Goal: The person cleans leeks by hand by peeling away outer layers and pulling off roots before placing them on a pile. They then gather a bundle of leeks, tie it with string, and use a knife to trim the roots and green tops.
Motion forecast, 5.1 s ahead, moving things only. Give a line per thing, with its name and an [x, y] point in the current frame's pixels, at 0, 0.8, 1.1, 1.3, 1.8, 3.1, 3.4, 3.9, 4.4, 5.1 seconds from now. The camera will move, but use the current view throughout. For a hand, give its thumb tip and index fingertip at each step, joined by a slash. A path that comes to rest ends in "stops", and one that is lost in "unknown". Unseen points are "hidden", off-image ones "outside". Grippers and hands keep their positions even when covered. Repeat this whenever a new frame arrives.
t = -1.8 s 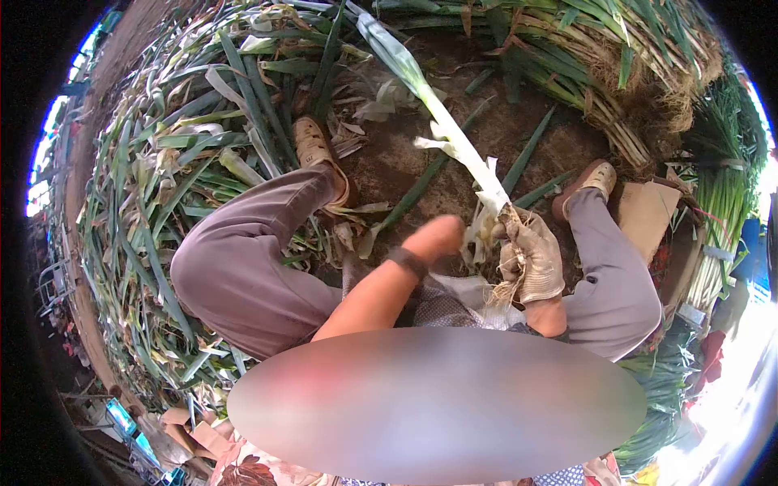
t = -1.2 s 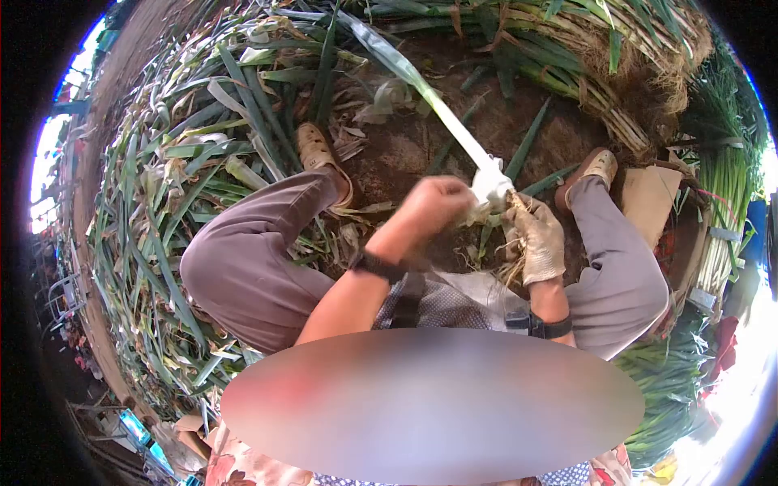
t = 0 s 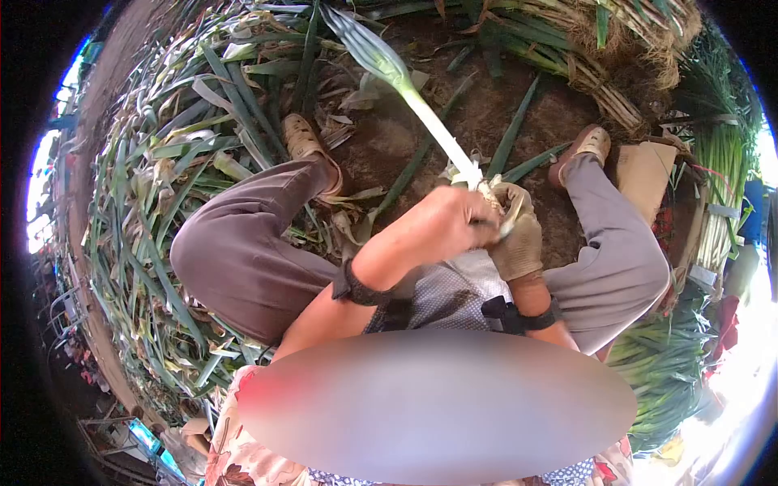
single leek: [432, 124] [410, 136] [402, 131] [402, 132] [384, 131] [400, 117] [402, 119] [414, 121] [406, 130] [427, 156]
left hand: [492, 233]/[498, 227] [407, 131]/[426, 141] [395, 123]/[409, 130] [396, 118]/[408, 125] [358, 101]/[373, 103] [402, 117]/[407, 121] [403, 115]/[406, 118] [394, 134]/[397, 140] [438, 236]/[439, 234] [389, 109]/[404, 110]
right hand: [481, 210]/[499, 191] [459, 145]/[474, 122] [432, 154]/[412, 154] [440, 204]/[433, 194] [541, 293]/[539, 282] [461, 194]/[443, 204] [462, 199]/[446, 203] [483, 181]/[467, 185] [448, 199]/[448, 204] [489, 297]/[492, 292]

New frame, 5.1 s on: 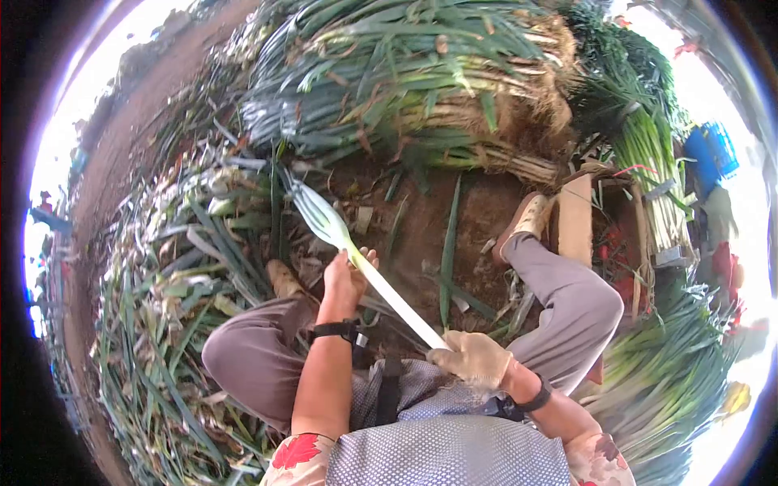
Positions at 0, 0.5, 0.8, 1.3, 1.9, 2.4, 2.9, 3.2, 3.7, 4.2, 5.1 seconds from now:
single leek: [372, 277] [660, 231] [696, 374] [660, 388] hidden hidden hidden hidden hidden hidden hidden
left hand: [342, 249]/[353, 247] [691, 281]/[683, 244] [663, 348]/[653, 332] [138, 148]/[189, 117] [296, 346]/[293, 335] [312, 280]/[310, 276] [312, 284]/[309, 284] [315, 269]/[313, 269] [327, 275]/[324, 279] [321, 288]/[318, 288] [329, 280]/[329, 283]
right hand: [432, 357]/[441, 356] [597, 358]/[599, 356] [645, 408]/[640, 407] [614, 415]/[615, 420] [588, 291]/[591, 281] [481, 129]/[485, 121] [483, 81]/[490, 69] [480, 91]/[484, 67] [481, 84]/[480, 68] [468, 136]/[472, 116] [436, 200]/[440, 190]

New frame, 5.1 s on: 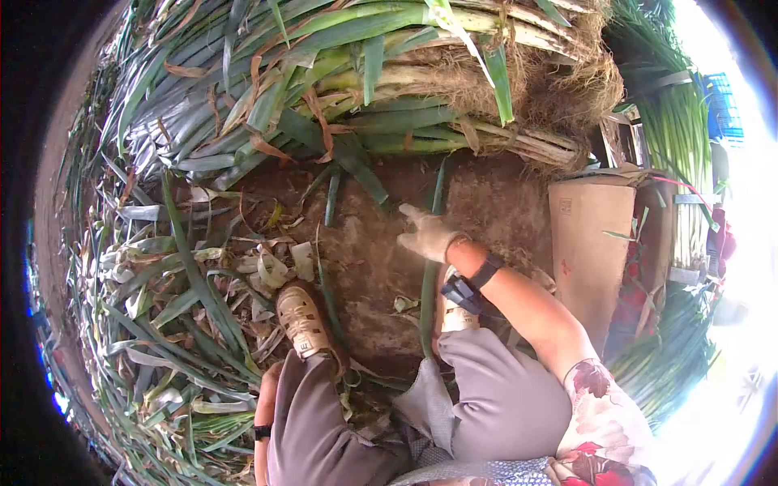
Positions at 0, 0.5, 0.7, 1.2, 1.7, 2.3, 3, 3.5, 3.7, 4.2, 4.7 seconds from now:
tied leek bundle with narrow root end: outside outside outside outside outside outside [516, 266] outside hidden [197, 283] [197, 283]
left hand: [289, 370]/[290, 365] [288, 373]/[288, 370] [289, 373]/[290, 369] [294, 374]/[297, 375] [292, 384]/[294, 380] [290, 396]/[297, 399] [381, 479]/outside outside outside outside [95, 421]/[98, 394]
right hand: [404, 239]/[407, 208] [424, 165]/[423, 117] [285, 15]/outside unknown

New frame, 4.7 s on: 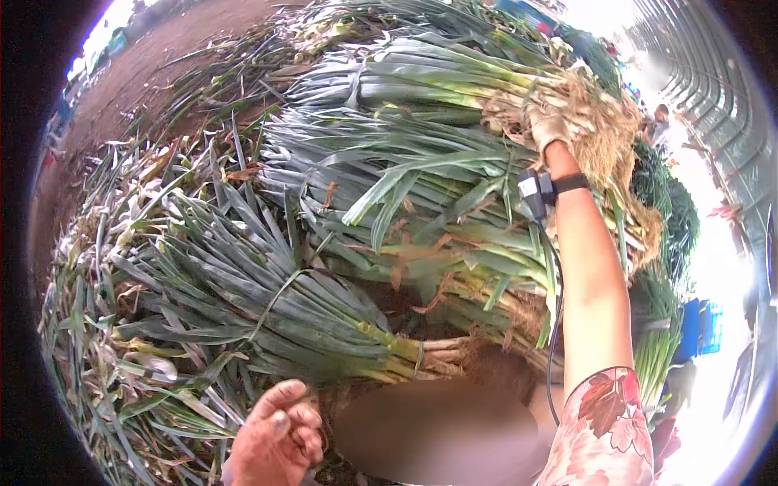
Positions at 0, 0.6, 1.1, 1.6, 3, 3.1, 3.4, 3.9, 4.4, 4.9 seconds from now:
tied leek bundle with bushy roots: [468, 83] [443, 87] [396, 127] [457, 342] [424, 337] stops
long knife with orange wrapped handle: hidden hidden hidden hidden outside outside outside outside [602, 482] [623, 485]
left hand: [280, 416]/[294, 395] [277, 418]/[296, 398] [314, 449]/[326, 435] [348, 448]/[355, 433] [397, 368]/[381, 341] [423, 390]/[411, 367] [491, 423]/[480, 413] [501, 392]/[493, 383] [534, 436]/[528, 419] [550, 463]/[546, 450]
right hand: [526, 106]/[537, 106] [501, 104]/[495, 109] [401, 188]/[391, 196] [521, 451]/[503, 455] outside outside outside outside outside outside

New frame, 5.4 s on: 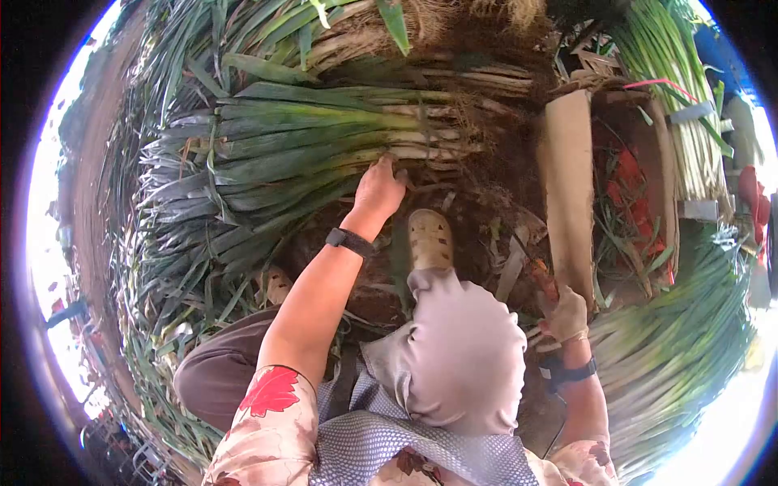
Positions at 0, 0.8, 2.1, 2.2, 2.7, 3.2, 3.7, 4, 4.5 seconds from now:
long knife with orange wrapped handle: [517, 237] [514, 226] [503, 211] [499, 201] [512, 192] [530, 210] [385, 189] [288, 161] [240, 227]
left hand: [402, 174]/[389, 160] [392, 223]/[387, 209] [399, 249]/[395, 235] [399, 250]/[395, 237] [393, 260]/[390, 250] [385, 262]/[381, 249] [341, 245]/[340, 237] [324, 257]/[325, 252] [331, 258]/[334, 258]
right hand: [541, 296]/[551, 286] [562, 335]/[569, 326] [560, 288]/[570, 272] [560, 278]/[567, 263] [567, 292]/[573, 280] [583, 290]/[591, 292] [440, 253]/[459, 224] [309, 187]/[338, 157] [264, 241]/[269, 212]

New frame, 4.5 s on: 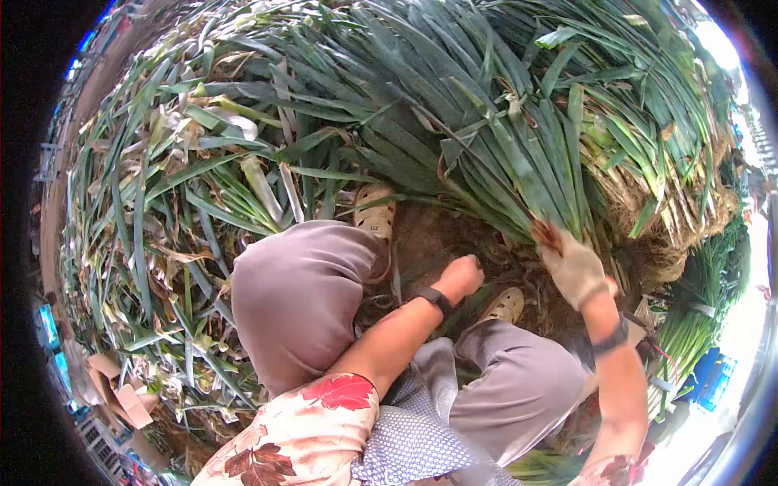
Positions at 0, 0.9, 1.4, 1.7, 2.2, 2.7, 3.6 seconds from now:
long knife with orange wrapped handle: [498, 188] [562, 337] [535, 353] [533, 356] [525, 344] [528, 329] [552, 329]
left hand: [482, 270]/[474, 268] [471, 275]/[464, 269] [540, 235]/[526, 232] [562, 212]/[543, 202] [536, 224]/[523, 218] [512, 213]/[512, 201] [523, 218]/[509, 205]
right hand: [545, 250]/[554, 235] [577, 405]/[586, 403] [524, 425]/[532, 424] [500, 414]/[509, 412] [485, 398]/[495, 394] [528, 385]/[537, 379] [569, 400]/[578, 393]

